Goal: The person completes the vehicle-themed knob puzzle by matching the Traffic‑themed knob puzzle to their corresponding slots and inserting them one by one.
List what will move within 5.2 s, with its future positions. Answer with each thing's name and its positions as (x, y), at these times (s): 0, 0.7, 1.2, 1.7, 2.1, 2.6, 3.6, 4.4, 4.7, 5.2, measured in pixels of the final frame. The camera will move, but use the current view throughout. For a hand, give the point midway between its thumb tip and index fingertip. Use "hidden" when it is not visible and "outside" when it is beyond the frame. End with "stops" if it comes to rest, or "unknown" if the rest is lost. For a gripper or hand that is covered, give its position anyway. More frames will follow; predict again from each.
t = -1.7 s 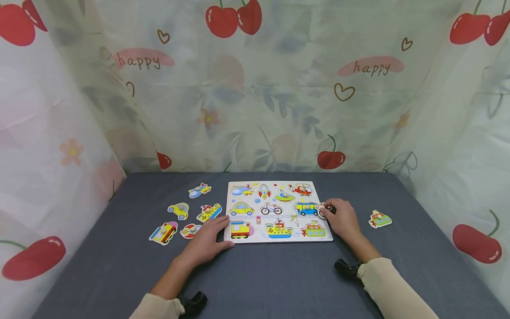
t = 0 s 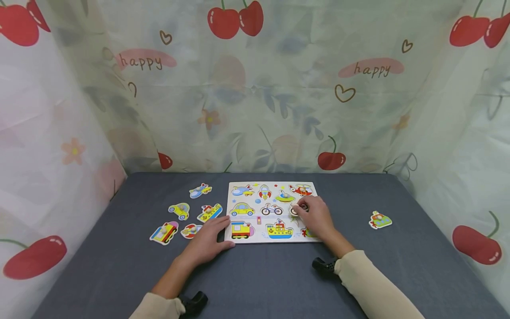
bicycle puzzle piece: (300, 209) (291, 209) (283, 210) (277, 211) (275, 210) stops
right hand: (293, 205) (286, 206) (279, 206) (274, 206) (271, 207) (269, 206) (269, 207) (284, 214) (295, 218) (313, 219)

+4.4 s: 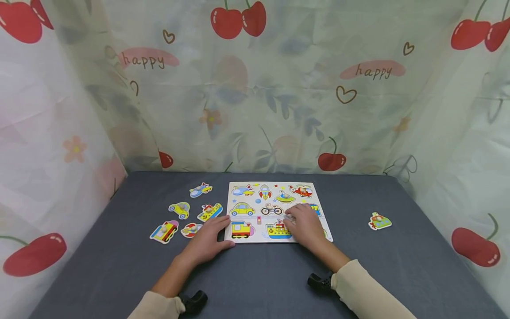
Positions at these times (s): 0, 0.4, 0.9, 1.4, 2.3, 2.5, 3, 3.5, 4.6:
green submarine puzzle piece: (380, 222) (380, 222) (380, 222) (380, 222) (380, 222) (380, 222) (379, 223) (378, 226) (357, 230)
right hand: (284, 215) (295, 218) (313, 219) (328, 220) (356, 216) (360, 216) (368, 217) (374, 220) (354, 224)

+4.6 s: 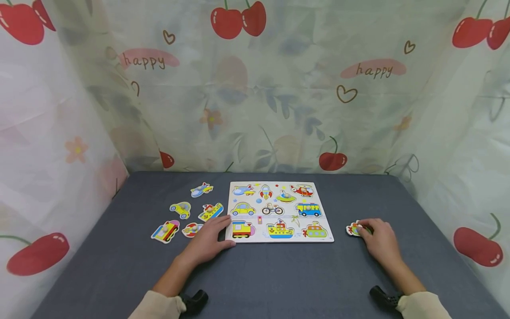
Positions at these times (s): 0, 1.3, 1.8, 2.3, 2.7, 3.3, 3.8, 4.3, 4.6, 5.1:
green submarine puzzle piece: (358, 229) (341, 231) (332, 233) (323, 232) (319, 232) stops
right hand: (355, 223) (336, 225) (327, 225) (319, 225) (316, 225) (311, 225) (311, 225) (313, 215) (314, 209) (312, 201)

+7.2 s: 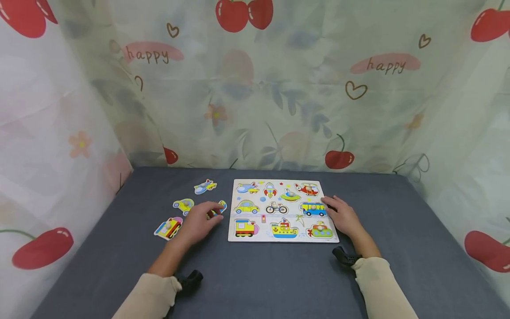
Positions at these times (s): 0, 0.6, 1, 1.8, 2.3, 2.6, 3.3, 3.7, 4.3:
yellow and blue ship puzzle piece: (216, 209) (215, 210) (215, 210) (215, 210) (217, 209) (221, 207) (238, 213) (253, 223) (265, 230)
left hand: (225, 211) (217, 205) (216, 206) (217, 206) (219, 204) (225, 201) (241, 208) (255, 217) (267, 224)

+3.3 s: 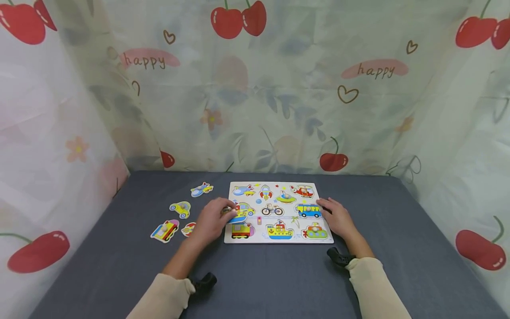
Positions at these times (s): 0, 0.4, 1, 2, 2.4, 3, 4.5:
yellow and blue ship puzzle piece: (234, 214) (249, 224) (261, 231) (275, 231) (279, 230) stops
left hand: (237, 209) (251, 219) (262, 225) (276, 226) (279, 224) (282, 225) (280, 229)

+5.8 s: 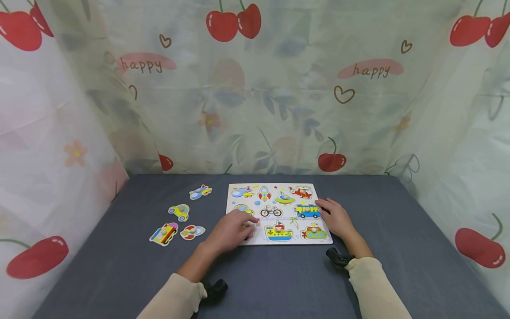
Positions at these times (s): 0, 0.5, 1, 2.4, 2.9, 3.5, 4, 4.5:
left hand: (256, 224) (246, 215) (236, 204) (205, 190) (204, 191) (202, 192) (201, 191) (208, 186)

